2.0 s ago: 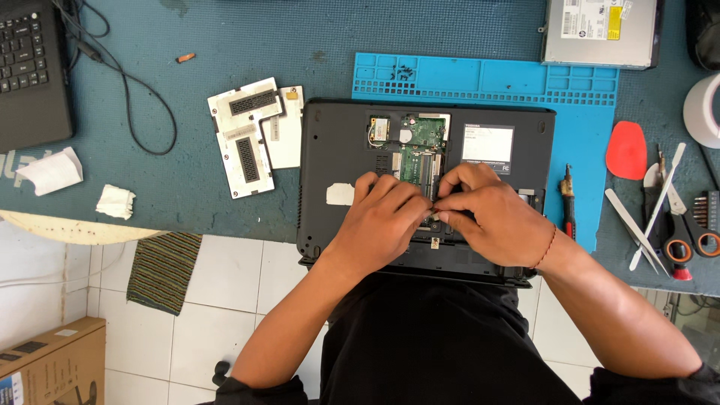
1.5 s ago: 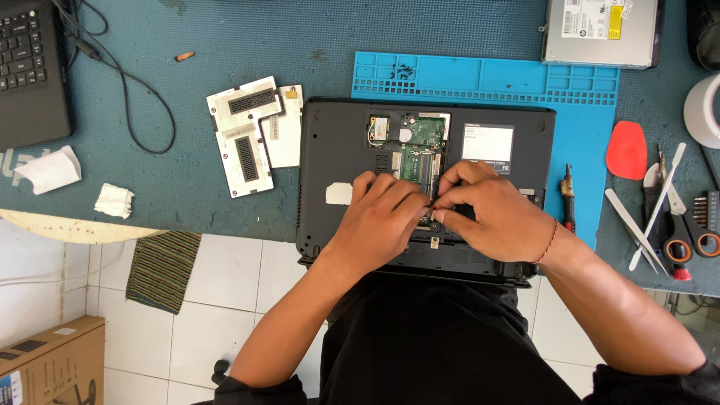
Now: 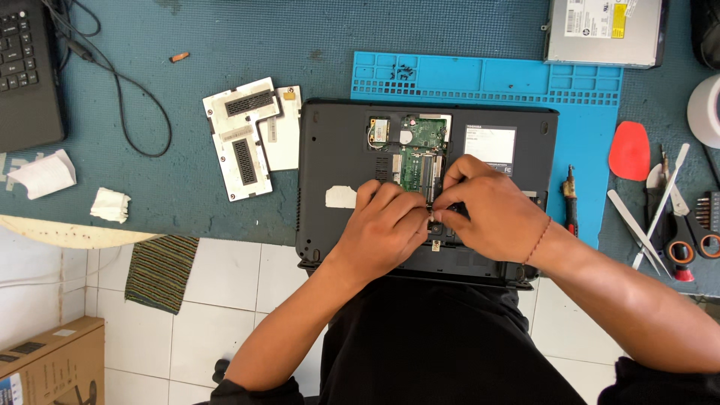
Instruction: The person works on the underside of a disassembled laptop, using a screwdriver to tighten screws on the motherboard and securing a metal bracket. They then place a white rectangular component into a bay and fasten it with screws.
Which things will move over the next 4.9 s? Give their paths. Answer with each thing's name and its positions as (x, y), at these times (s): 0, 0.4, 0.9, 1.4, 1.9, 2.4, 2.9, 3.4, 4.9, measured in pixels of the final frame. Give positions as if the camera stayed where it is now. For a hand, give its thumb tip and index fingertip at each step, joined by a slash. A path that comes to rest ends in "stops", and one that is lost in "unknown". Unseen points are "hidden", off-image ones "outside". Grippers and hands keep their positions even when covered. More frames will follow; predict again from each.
left hand: (427, 208)/(419, 218) (426, 213)/(421, 220) (428, 222)/(427, 221) (428, 218)/(424, 226) (432, 235)/(427, 225) (430, 230)/(425, 224) (438, 238)/(427, 228) (422, 220)/(422, 223) (422, 218)/(428, 214)
right hand: (443, 213)/(442, 215) (439, 219)/(442, 214) (441, 215)/(442, 214) (450, 214)/(447, 221) (445, 219)/(452, 216) (449, 221)/(449, 214) (450, 215)/(444, 216) (451, 215)/(445, 215) (477, 194)/(474, 179)

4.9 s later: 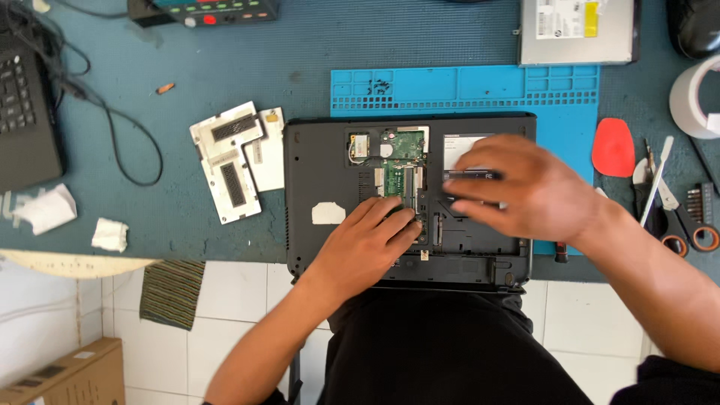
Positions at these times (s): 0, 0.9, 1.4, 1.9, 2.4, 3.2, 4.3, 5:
silver optical disc drive: (578, 25) (578, 25) (578, 25) (578, 25) (578, 25) (582, 24) (548, 133) (421, 100)
left hand: (406, 232)/(412, 227) (425, 247)/(423, 228) (489, 237)/(491, 197) (513, 235)/(519, 186) (493, 199)/(499, 157) (513, 138)/(518, 90) (482, 146)/(507, 133) (376, 127)/(362, 120)
right hand: (455, 206)/(451, 191) (492, 226)/(493, 209) (542, 204)/(546, 182) (574, 192)/(572, 172) (578, 105)/(594, 28) (561, 102)/outside (623, 141)/(629, 114) (551, 161)/(548, 158)

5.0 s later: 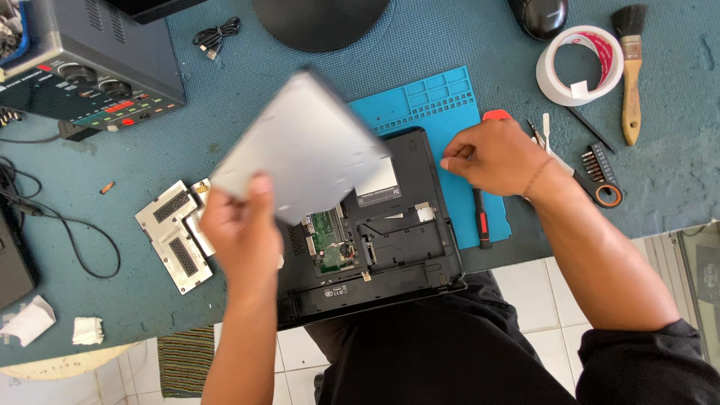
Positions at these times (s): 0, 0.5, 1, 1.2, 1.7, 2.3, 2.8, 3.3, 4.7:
silver optical disc drive: (302, 149) (248, 230) (318, 192) (356, 170) (435, 150) (489, 157) (480, 159) stops
red and black screwdriver: (479, 211) (479, 211) (479, 211) (479, 211) (479, 211) (479, 211) (479, 211) (479, 211) (511, 267)
left hand: (263, 184)/(258, 178) (207, 257)/(199, 245) (283, 219)/(276, 220) (326, 191)/(318, 193) (404, 141)/(406, 125) (410, 190)/(402, 146) (409, 208)/(401, 140) (446, 213)/(435, 136) (459, 198)/(463, 109)
right hand: (451, 162)/(451, 160) (435, 162)/(440, 158) (438, 161)/(441, 161) (455, 159)/(455, 150) (452, 215)/(445, 108) (517, 217)/(491, 132) (505, 210)/(477, 135) (493, 210)/(463, 132) (503, 275)/(492, 276)

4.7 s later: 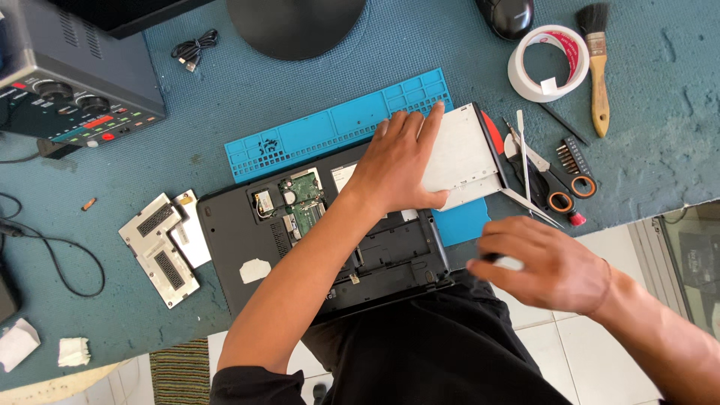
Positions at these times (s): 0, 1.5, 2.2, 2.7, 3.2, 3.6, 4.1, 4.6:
silver optical disc drive: (453, 158) (397, 191) (401, 193) (401, 191) stops
red and black screwdriver: (491, 259) (434, 176) (429, 182) (425, 183) (442, 174) stops
left hand: (441, 196)/(439, 109) (345, 267)/(312, 212) (394, 264)/(361, 223) (395, 264)/(362, 224) (332, 264)/(308, 253) (290, 262)/(257, 240) stops
right hand: (485, 268)/(475, 270) (428, 182)/(430, 169) (411, 192)/(434, 169) (419, 184)/(428, 165) (438, 175)/(454, 187) (432, 177)/(451, 190) (434, 178)/(447, 184) (432, 181)/(444, 176)

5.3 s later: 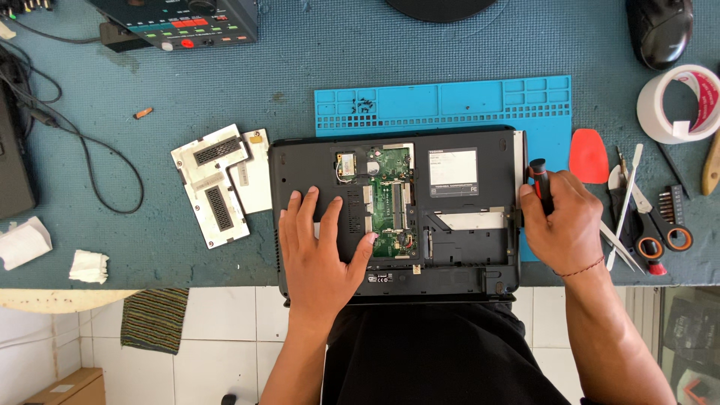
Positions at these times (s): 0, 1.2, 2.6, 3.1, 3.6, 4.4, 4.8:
left hand: (370, 234)/(338, 201) (369, 233)/(339, 199) (330, 236)/(327, 222) (340, 226)/(329, 214) (447, 227)/(453, 210) (455, 226)/(469, 181) (454, 228)/(478, 134)
right hand: (529, 187)/(545, 202) (531, 187)/(546, 200) (528, 185)/(541, 189) (529, 185)/(541, 196) (522, 184)/(536, 194) (524, 192)/(529, 181) (528, 191)/(529, 187)

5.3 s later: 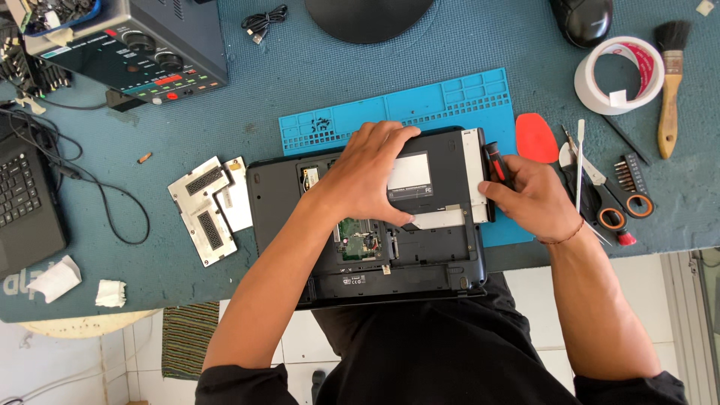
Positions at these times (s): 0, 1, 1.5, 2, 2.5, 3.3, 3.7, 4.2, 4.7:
silver optical disc drive: (448, 189) (446, 191) (430, 219) (423, 216) stops
red and black screwdriver: (497, 166) (490, 176) (474, 181) (476, 179) (481, 178) (485, 174) (518, 158) (371, 152) (364, 156)
left hand: (410, 226)/(417, 134) (426, 137)/(419, 138) (423, 137)/(417, 141) (412, 141)/(410, 133) (355, 184)/(363, 168) (352, 185)/(361, 182) (392, 242)/(384, 217) (436, 272)/(417, 224) (422, 265)/(412, 223)
right hand: (484, 186)/(490, 188) (482, 191)/(479, 186) (467, 191)/(471, 168) (456, 192)/(472, 175) (459, 189)/(479, 184) (460, 189)/(471, 179) (514, 145)/(496, 145) (357, 162)/(360, 158) (348, 165)/(352, 155)

